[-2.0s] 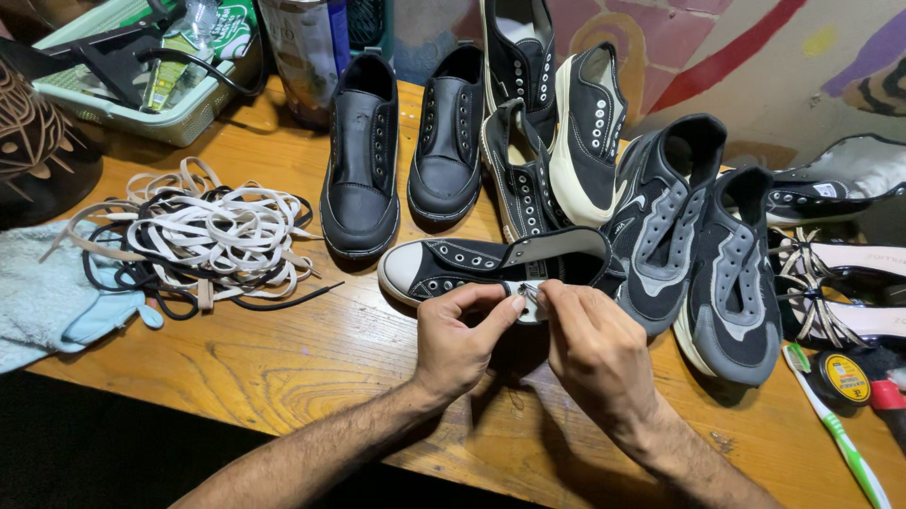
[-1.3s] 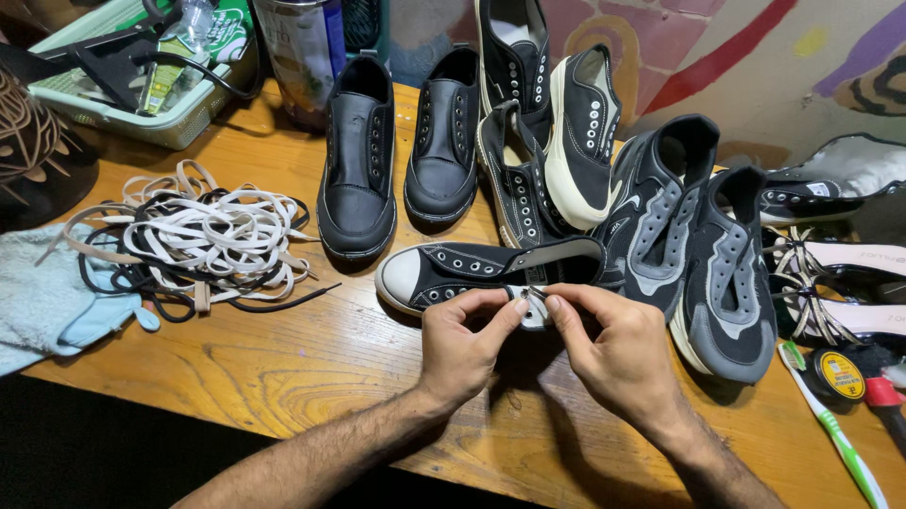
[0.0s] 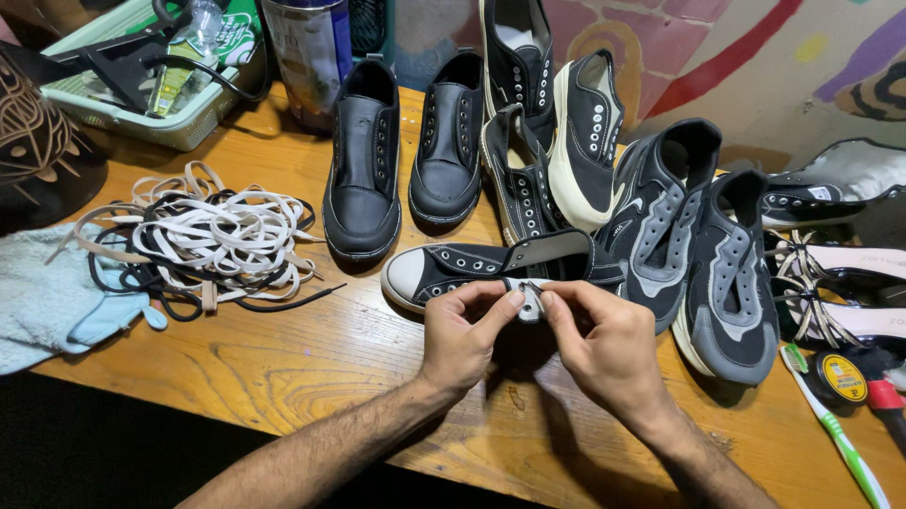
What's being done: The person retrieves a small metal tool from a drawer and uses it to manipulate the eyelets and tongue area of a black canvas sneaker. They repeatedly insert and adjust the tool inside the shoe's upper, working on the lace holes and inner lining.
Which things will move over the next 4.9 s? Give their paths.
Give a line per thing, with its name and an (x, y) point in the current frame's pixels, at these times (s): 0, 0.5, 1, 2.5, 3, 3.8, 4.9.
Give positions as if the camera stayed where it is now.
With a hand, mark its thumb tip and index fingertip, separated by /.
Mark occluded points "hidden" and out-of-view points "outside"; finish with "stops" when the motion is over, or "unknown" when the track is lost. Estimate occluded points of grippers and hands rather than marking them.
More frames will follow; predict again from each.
small thin metal tool: (535, 290) (532, 292) (528, 291) (524, 276) (530, 277) (536, 276) (565, 254)
left hand: (517, 300)/(522, 292) (518, 298)/(522, 290) (512, 295)/(517, 288) (511, 286)/(514, 284) (514, 291)/(514, 287) (515, 288)/(519, 287) (515, 280)/(518, 282)
right hand: (547, 298)/(545, 288) (544, 303)/(542, 288) (535, 301)/(539, 292) (543, 286)/(543, 267) (541, 283)/(541, 271) (550, 282)/(544, 275) (582, 263)/(572, 241)

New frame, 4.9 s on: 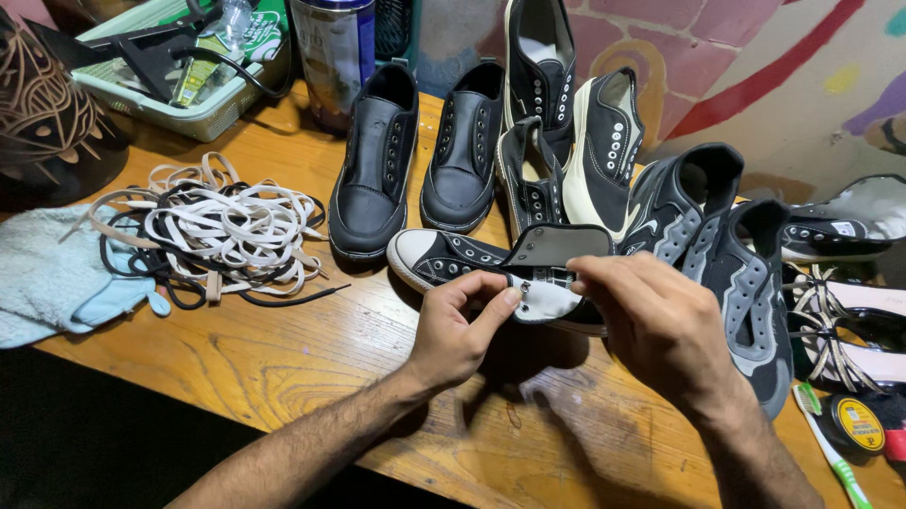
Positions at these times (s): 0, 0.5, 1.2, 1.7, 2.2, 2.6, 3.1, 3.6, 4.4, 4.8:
black canvas sneaker with white toe cap: (512, 271) (507, 304) (509, 312) (517, 314) (519, 313) (520, 314) (521, 313) (518, 315) (522, 313) (526, 317)
small thin metal tool: (569, 274) (529, 279) (528, 282) (537, 288) (549, 290) (545, 293) (547, 290) (548, 296) (554, 298) (553, 304)
left hand: (516, 296)/(520, 297) (511, 291)/(517, 293) (514, 297)/(515, 296) (521, 304)/(526, 302) (522, 302)/(529, 302) (523, 305)/(529, 304) (524, 298)/(529, 301) (523, 300)/(530, 304) (528, 302)/(536, 303) (531, 308)/(540, 307)
right hand: (586, 284)/(577, 262) (547, 284)/(538, 268) (548, 287)/(538, 274) (551, 296)/(542, 285) (573, 294)/(560, 285) (562, 301)/(556, 289) (566, 300)/(557, 292) (563, 308)/(560, 296) (565, 312)/(566, 290) (565, 318)/(564, 294)

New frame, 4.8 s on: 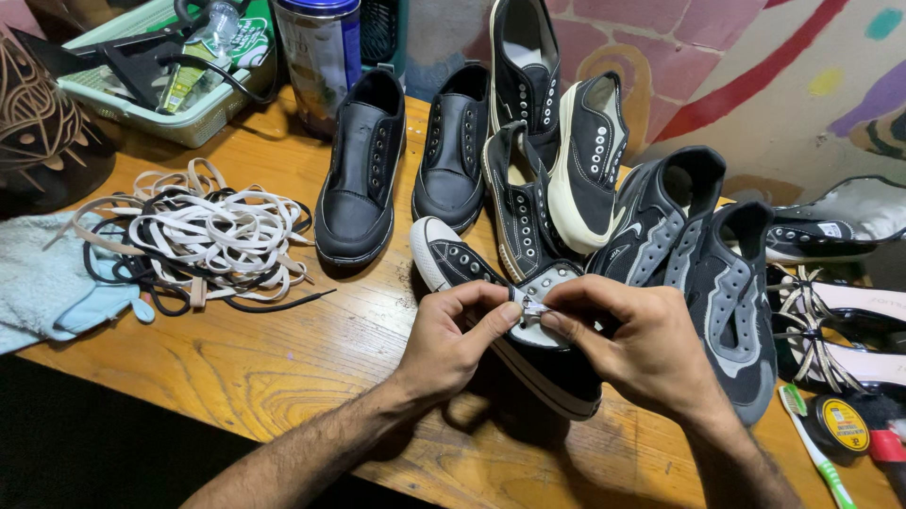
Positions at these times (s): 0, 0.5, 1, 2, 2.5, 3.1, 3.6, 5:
black canvas sneaker with white toe cap: (510, 321) (512, 323) (515, 324) (517, 330) (522, 331) (521, 335) (525, 336) (411, 289)
small thin metal tool: (537, 308) (534, 312) (544, 307) (538, 314) (554, 301) (540, 308) (548, 306) (430, 232)
left hand: (515, 312)/(525, 311) (515, 308)/(522, 308) (518, 317)/(528, 316) (520, 320)/(527, 320) (518, 314)/(524, 316) (518, 321)/(525, 321) (519, 317)/(522, 315) (401, 228)/(407, 236)
right hand: (548, 322)/(547, 298) (550, 320)/(551, 303) (559, 312)/(559, 292) (560, 320)/(564, 313) (577, 319)/(576, 303) (559, 328)/(559, 312) (563, 315)/(564, 296) (424, 239)/(436, 237)

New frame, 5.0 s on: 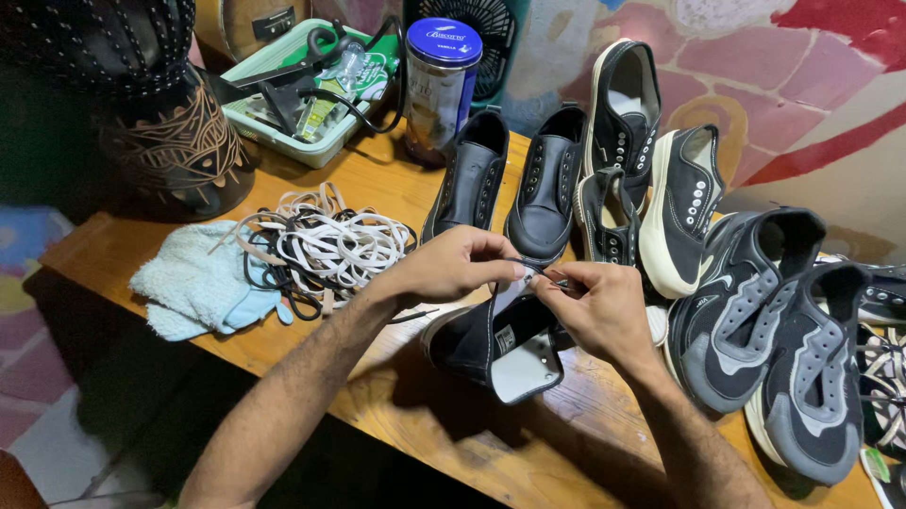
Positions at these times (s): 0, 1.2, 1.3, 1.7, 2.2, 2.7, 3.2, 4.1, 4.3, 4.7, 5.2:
black canvas sneaker with white toe cap: (521, 328) (519, 282) (520, 283) (517, 274) (513, 272) stops
small thin metal tool: (541, 277) (531, 251) (529, 251) (526, 238) (519, 242) (513, 237) (519, 235) (517, 235) (515, 235) (514, 234) (522, 235)
left hand: (522, 274)/(523, 280) (513, 247)/(520, 249) (511, 243)/(519, 247) (501, 240)/(510, 243) stops
right hand: (537, 284)/(544, 281) (530, 255)/(527, 261) (529, 254)/(526, 258) (530, 246)/(532, 233) (524, 247)/(527, 238) (520, 248)/(523, 231) (524, 241)/(525, 225) (522, 243)/(521, 225) (520, 242)/(521, 226) (527, 235)/(519, 222) (527, 233)/(518, 229)

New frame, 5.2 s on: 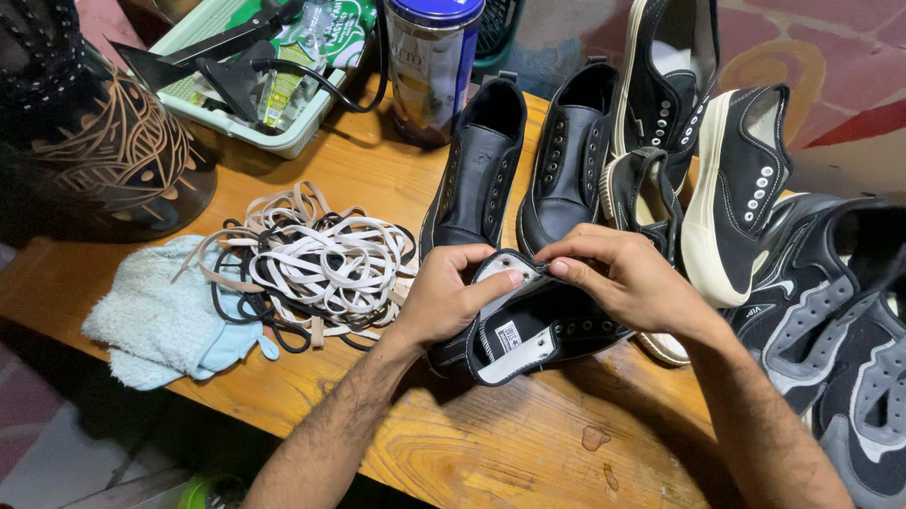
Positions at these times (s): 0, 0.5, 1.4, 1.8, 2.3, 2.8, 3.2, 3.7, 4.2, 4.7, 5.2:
small thin metal tool: (545, 267) (537, 267) (529, 269) (527, 263) (527, 267) (527, 271) (526, 270) (525, 269) (530, 267) (536, 264) (524, 273)
right hand: (552, 267)/(540, 258) (544, 270)/(536, 260) (532, 268)/(531, 260) (537, 267)/(532, 257) (559, 256)/(556, 238) (537, 275)/(538, 263) (536, 273)/(538, 263) (531, 268)/(535, 263) (526, 267)/(531, 262) (545, 268)/(535, 247) (535, 272)/(534, 262)

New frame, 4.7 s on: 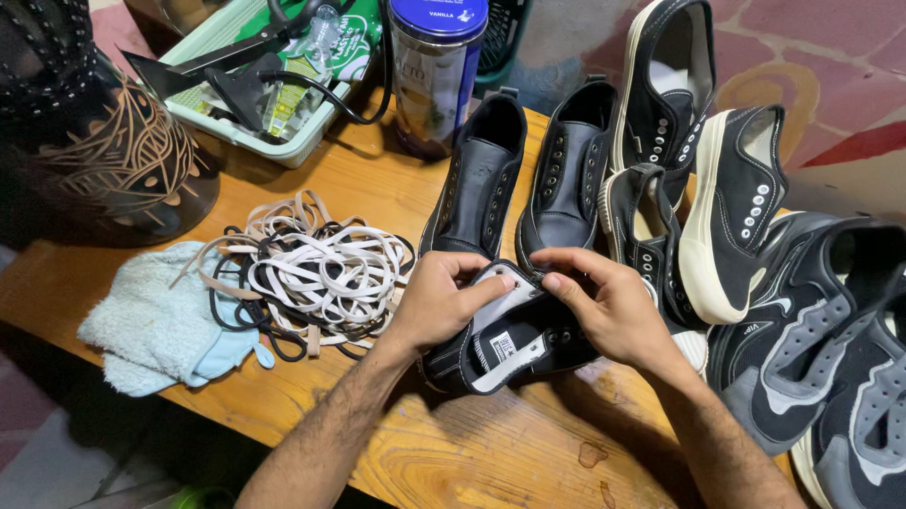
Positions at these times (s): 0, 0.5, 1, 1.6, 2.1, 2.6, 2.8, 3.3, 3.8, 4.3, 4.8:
small thin metal tool: (539, 277) (527, 285) (525, 284) (525, 286) (528, 286) (527, 290) (526, 290) stops
right hand: (549, 281)/(538, 260) (538, 285)/(538, 275) (533, 283)/(535, 270) (531, 283)/(537, 276) (537, 284)/(539, 279) (539, 290)/(536, 279) (534, 286)/(538, 278) (528, 291)/(532, 284) (542, 294)/(533, 285) (536, 295)/(534, 286) (535, 299)/(539, 291)

